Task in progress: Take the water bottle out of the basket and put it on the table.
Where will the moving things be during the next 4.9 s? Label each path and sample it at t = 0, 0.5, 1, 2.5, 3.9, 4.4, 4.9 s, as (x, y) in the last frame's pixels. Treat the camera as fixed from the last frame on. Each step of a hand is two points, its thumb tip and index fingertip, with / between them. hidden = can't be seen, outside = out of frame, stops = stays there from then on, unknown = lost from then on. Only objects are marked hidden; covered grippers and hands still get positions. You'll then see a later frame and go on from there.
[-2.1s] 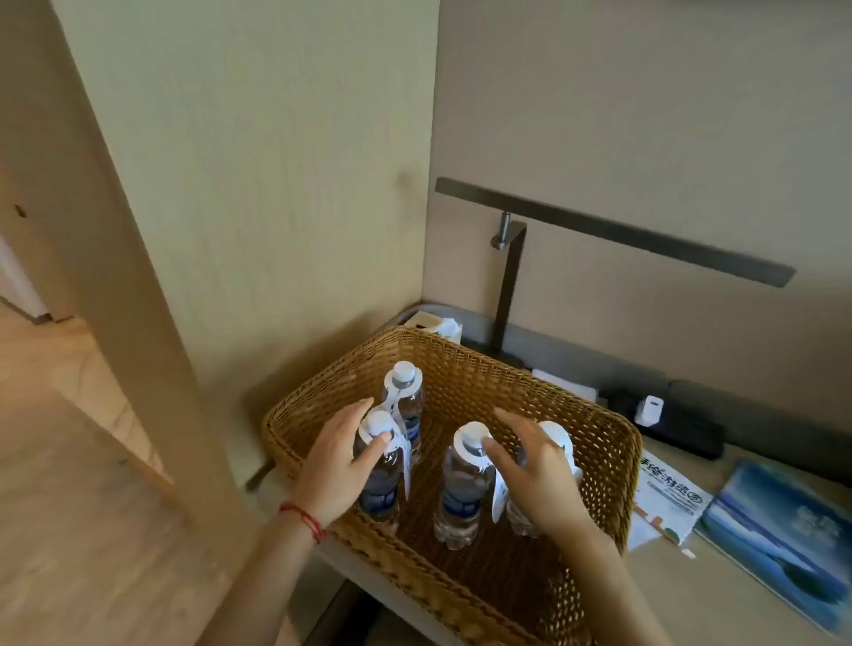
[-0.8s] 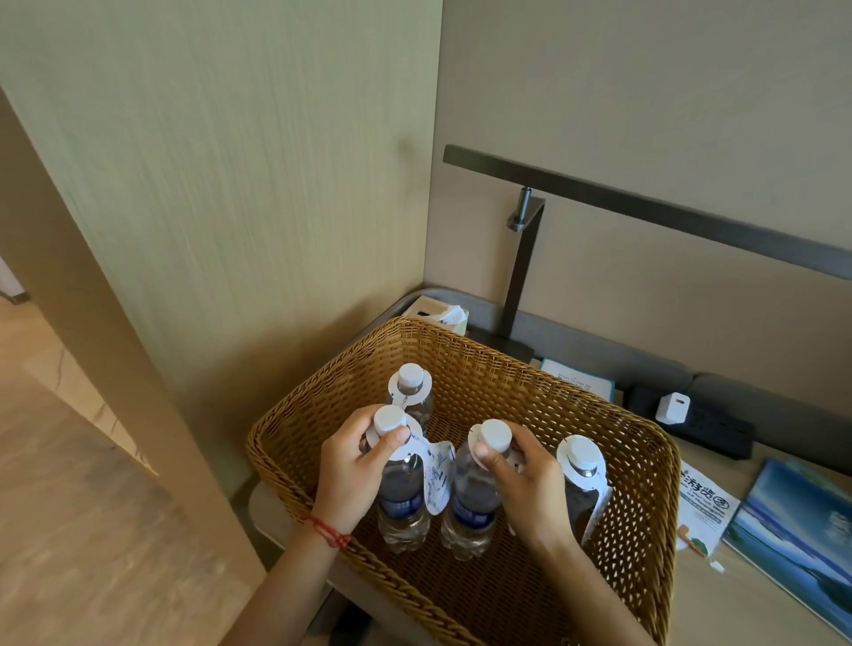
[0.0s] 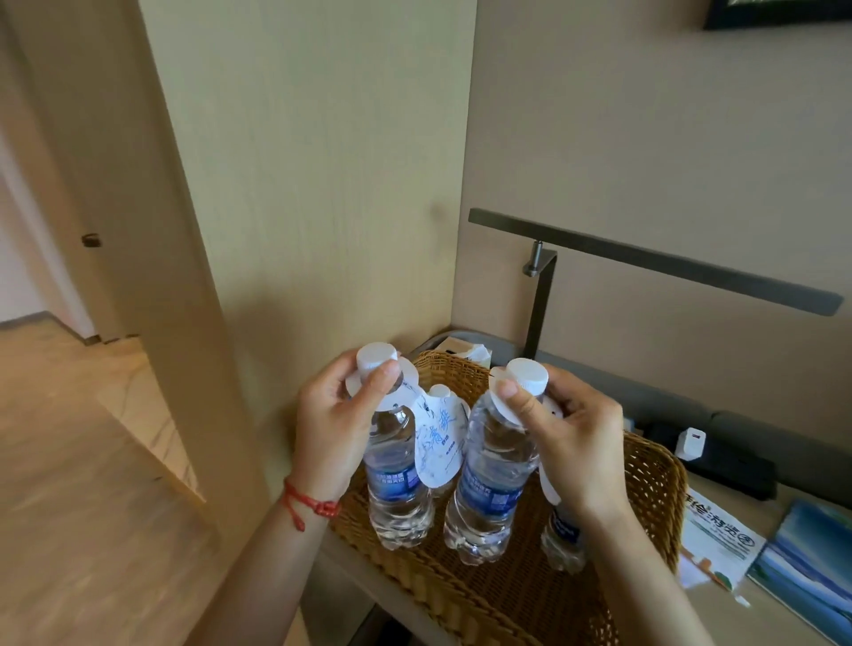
clear water bottle with blue label: (393, 453) outside outside outside (786, 616) (777, 618) (773, 610)
clear water bottle with blue label: (494, 469) outside outside outside outside outside outside
white paper bottle neck tag: (434, 433) outside outside outside outside outside (838, 608)
white paper bottle neck tag: (509, 400) (686, 587) outside outside outside outside outside
left hand: (394, 362)/(399, 349) (433, 556)/(437, 525) outside outside (839, 570)/(823, 548) (833, 587)/(792, 541) outside/(824, 596)
right hand: (505, 383)/(503, 368) (661, 554)/(637, 525) outside outside outside outside outside

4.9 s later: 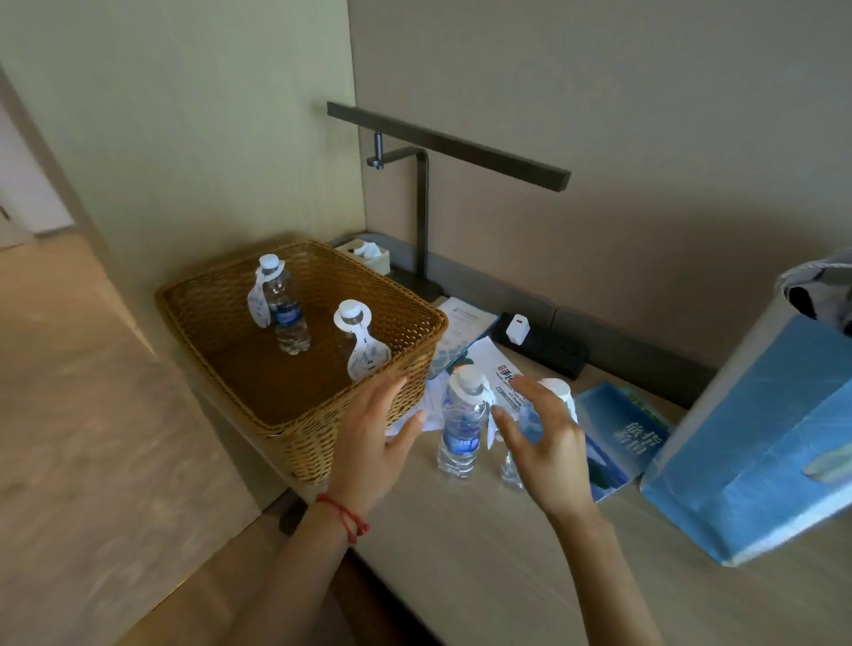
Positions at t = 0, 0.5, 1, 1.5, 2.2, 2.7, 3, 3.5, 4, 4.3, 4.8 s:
clear water bottle with blue label: (284, 306) (284, 306) (284, 306) (284, 306) (284, 306) (283, 304) (283, 304) (272, 304) (245, 289) (203, 282) (59, 306)
clear water bottle with blue label: (354, 340) (354, 340) (354, 340) (354, 340) (354, 340) (346, 340) (348, 343) (334, 338) (303, 302) (272, 284) (134, 310)
white paper bottle neck tag: (258, 301) (258, 301) (258, 301) (258, 301) (258, 301) (256, 305) (256, 304) (241, 300) (205, 289) (157, 288) (0, 317)
white paper bottle neck tag: (366, 352) (366, 352) (366, 352) (366, 352) (366, 352) (362, 330) (365, 333) (352, 323) (317, 276) (282, 247) (143, 257)
left hand: (421, 410)/(406, 373) (222, 462)/(195, 421) (116, 426)/(107, 385) (193, 354)/(192, 322) (262, 273)/(259, 249) (277, 271)/(285, 256) (280, 271)/(285, 259) (265, 258)/(272, 256) (232, 232)/(238, 229) (187, 215)/(189, 212) (20, 216)/(19, 208)
right hand: (494, 407)/(508, 378) (338, 441)/(360, 401) (288, 407)/(315, 379) (305, 352)/(330, 333) (339, 309)/(358, 295) (338, 313)/(350, 295) (341, 314)/(353, 298) (332, 306)/(338, 289) (292, 253)/(308, 249) (257, 228)/(276, 220) (107, 235)/(128, 226)

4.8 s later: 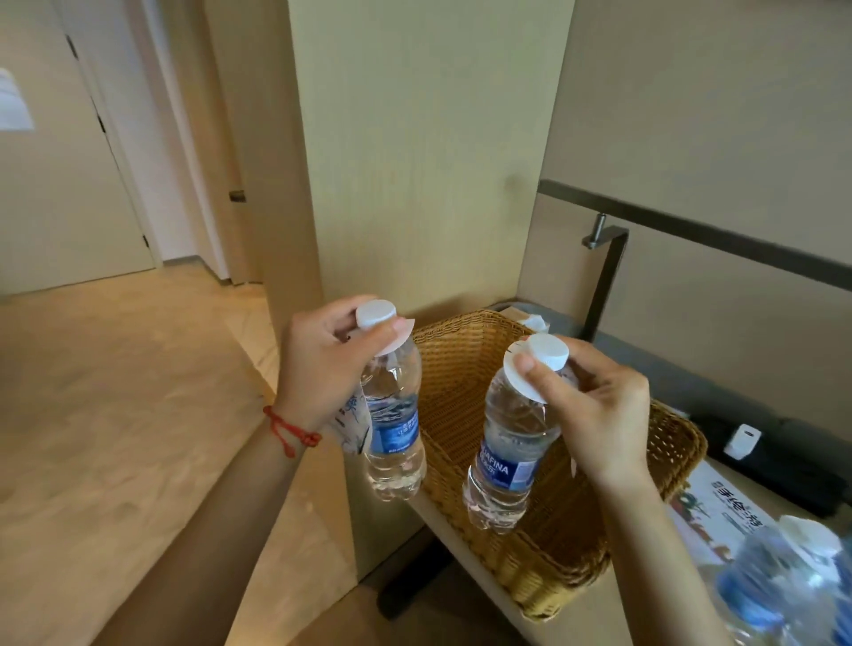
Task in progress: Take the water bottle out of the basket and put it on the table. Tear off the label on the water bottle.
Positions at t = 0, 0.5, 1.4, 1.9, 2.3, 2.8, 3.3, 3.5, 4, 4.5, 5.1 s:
clear water bottle with blue label: (390, 406) outside outside outside outside outside outside outside outside outside outside
clear water bottle with blue label: (514, 437) outside outside outside outside outside outside outside outside outside outside
white paper bottle neck tag: (351, 420) outside outside outside outside outside outside outside outside outside outside
white paper bottle neck tag: (524, 373) (460, 594) outside outside outside outside outside outside outside outside outside
left hand: (410, 318)/(401, 307) (266, 566)/(257, 540) outside outside outside outside outside outside outside outside outside
right hand: (524, 354)/(524, 340) (441, 610)/(449, 564) unknown

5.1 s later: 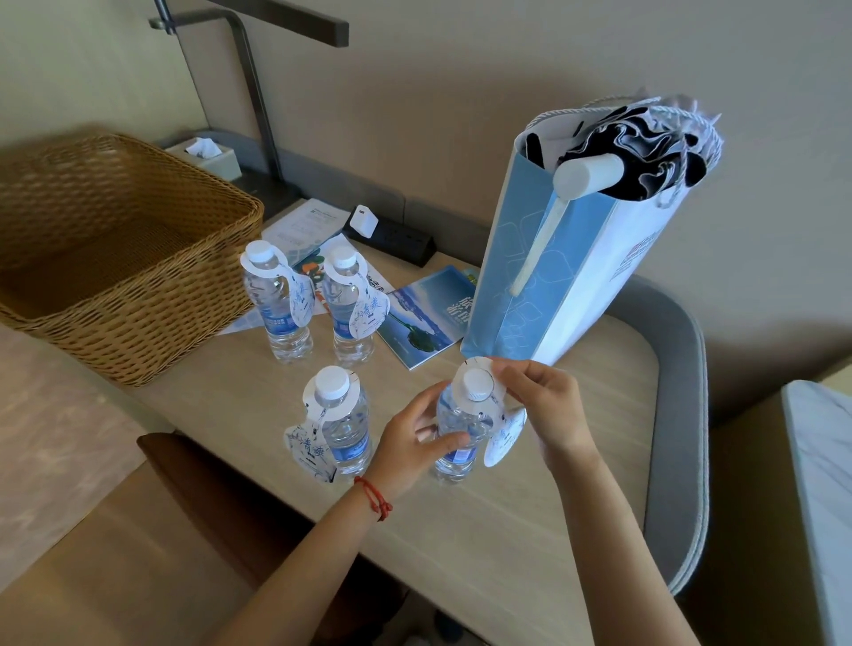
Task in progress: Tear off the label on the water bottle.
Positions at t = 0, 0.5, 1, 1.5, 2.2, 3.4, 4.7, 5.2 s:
white paper bottle neck tag: (310, 445) (310, 445) (310, 445) (310, 445) (310, 445) (317, 439) (295, 421) (361, 532)
white paper bottle neck tag: (502, 429) (504, 426) (526, 521) (533, 542) stops
left hand: (467, 436)/(454, 386) (466, 436)/(455, 385) (464, 437)/(449, 383) (442, 442)/(428, 401) (315, 473)/(328, 450) (317, 396)/(335, 372) (320, 405)/(331, 377) (311, 419)/(314, 391)
right hand: (492, 365)/(484, 372) (515, 367)/(511, 383) (532, 459)/(528, 470) (520, 470)/(518, 468) (402, 458)/(400, 458) (358, 389)/(347, 390) (328, 362)/(315, 366) (413, 470)/(403, 478)

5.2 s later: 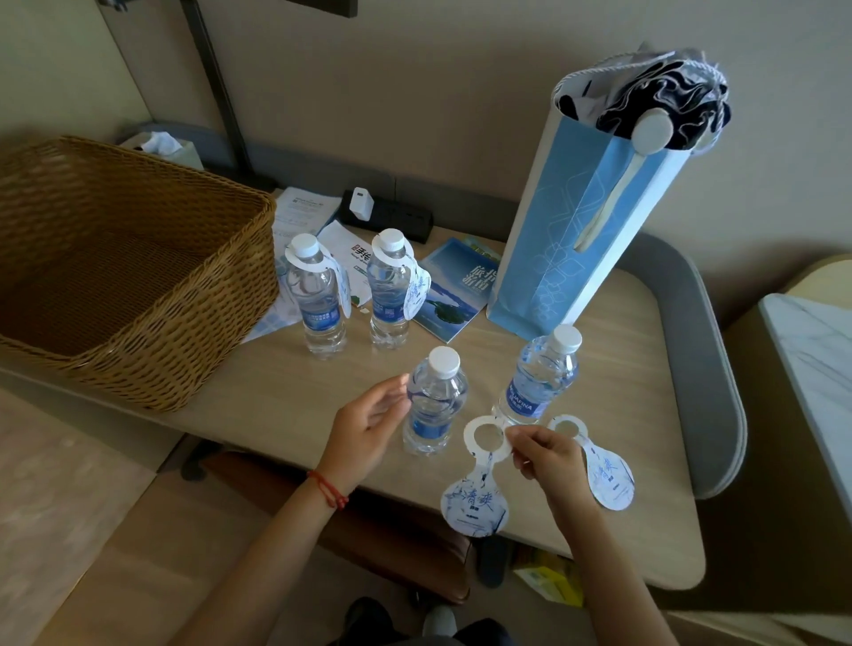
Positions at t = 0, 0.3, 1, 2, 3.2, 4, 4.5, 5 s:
white paper bottle neck tag: (339, 284) (339, 284) (339, 284) (339, 284) (338, 281) (345, 276) (372, 375) (384, 385)
left hand: (408, 401)/(409, 374) (407, 419)/(408, 389) (408, 417)/(407, 389) (271, 357)/(267, 327) (317, 286)/(311, 251) (315, 288)/(309, 251) (308, 300)/(301, 262) (309, 300)/(300, 263)
right hand: (507, 429)/(502, 438) (498, 446)/(493, 452) (504, 441)/(500, 450) (311, 369)/(323, 355) (321, 260)/(315, 273) (328, 261)/(317, 270) (344, 375)/(335, 388) (349, 404)/(343, 416)

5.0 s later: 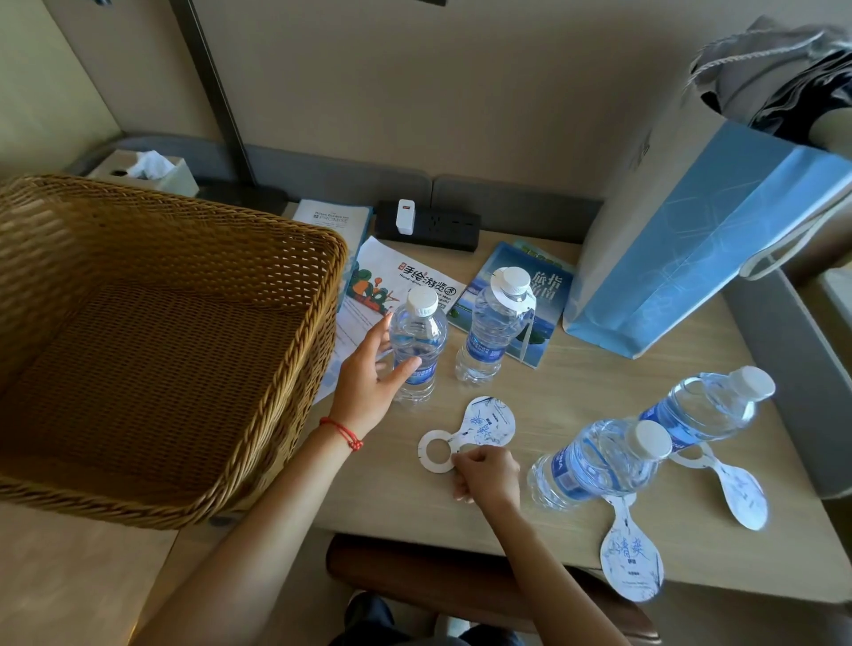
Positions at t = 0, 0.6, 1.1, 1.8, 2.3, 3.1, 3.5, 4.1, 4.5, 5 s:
white paper bottle neck tag: (528, 320) (528, 320) (528, 320) (528, 320) (533, 319) (593, 331) (586, 387) (593, 388) stops
left hand: (417, 359)/(394, 314) (464, 379)/(453, 352) (495, 355)/(484, 320) (506, 324)/(478, 293) (512, 317)/(483, 288) (508, 319)/(479, 286) (508, 319)/(478, 286) (509, 319)/(477, 287) (515, 337)/(494, 307) (431, 354)/(403, 325)
right hand: (461, 461)/(459, 477) (496, 384)/(490, 395) (556, 309)/(548, 311) (539, 263)/(528, 255) (511, 273)/(497, 271) (559, 293)/(557, 296) (539, 350)/(542, 353) (543, 328)/(542, 333) (569, 283)/(559, 278) (539, 298)/(534, 276)

